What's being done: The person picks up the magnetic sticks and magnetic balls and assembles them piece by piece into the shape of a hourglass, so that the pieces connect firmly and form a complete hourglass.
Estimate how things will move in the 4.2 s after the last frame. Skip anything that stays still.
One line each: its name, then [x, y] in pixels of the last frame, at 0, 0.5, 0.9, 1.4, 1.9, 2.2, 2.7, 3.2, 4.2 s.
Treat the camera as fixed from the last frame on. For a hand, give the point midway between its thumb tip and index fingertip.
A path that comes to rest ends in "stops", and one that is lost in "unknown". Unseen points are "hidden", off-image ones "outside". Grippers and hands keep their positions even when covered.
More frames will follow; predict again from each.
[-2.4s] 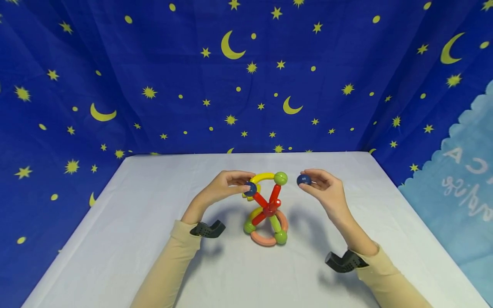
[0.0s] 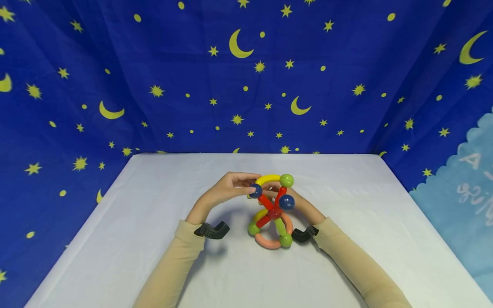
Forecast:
right hand: [261, 192] [286, 186] [300, 191] [299, 184] [294, 182] [294, 181] [293, 181] [292, 179] [291, 183]

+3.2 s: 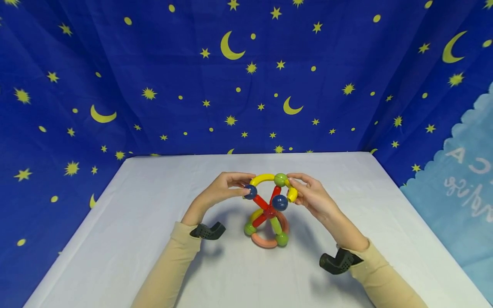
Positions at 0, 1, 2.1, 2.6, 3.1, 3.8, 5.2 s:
yellow curved magnetic stick: hidden hidden hidden hidden hidden [227, 172] [262, 209]
left hand: [252, 184] [252, 185] [248, 188] [245, 195] [242, 188] [215, 163] [248, 203]

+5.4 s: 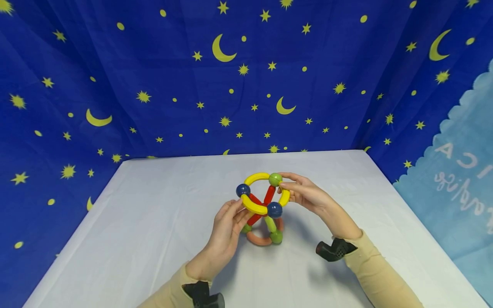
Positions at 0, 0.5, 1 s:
dark blue magnetic ball: [274, 210] [270, 209] [265, 204]
yellow curved magnetic stick: [253, 207] [250, 204] [247, 194]
left hand: [240, 201] [237, 197] [236, 192]

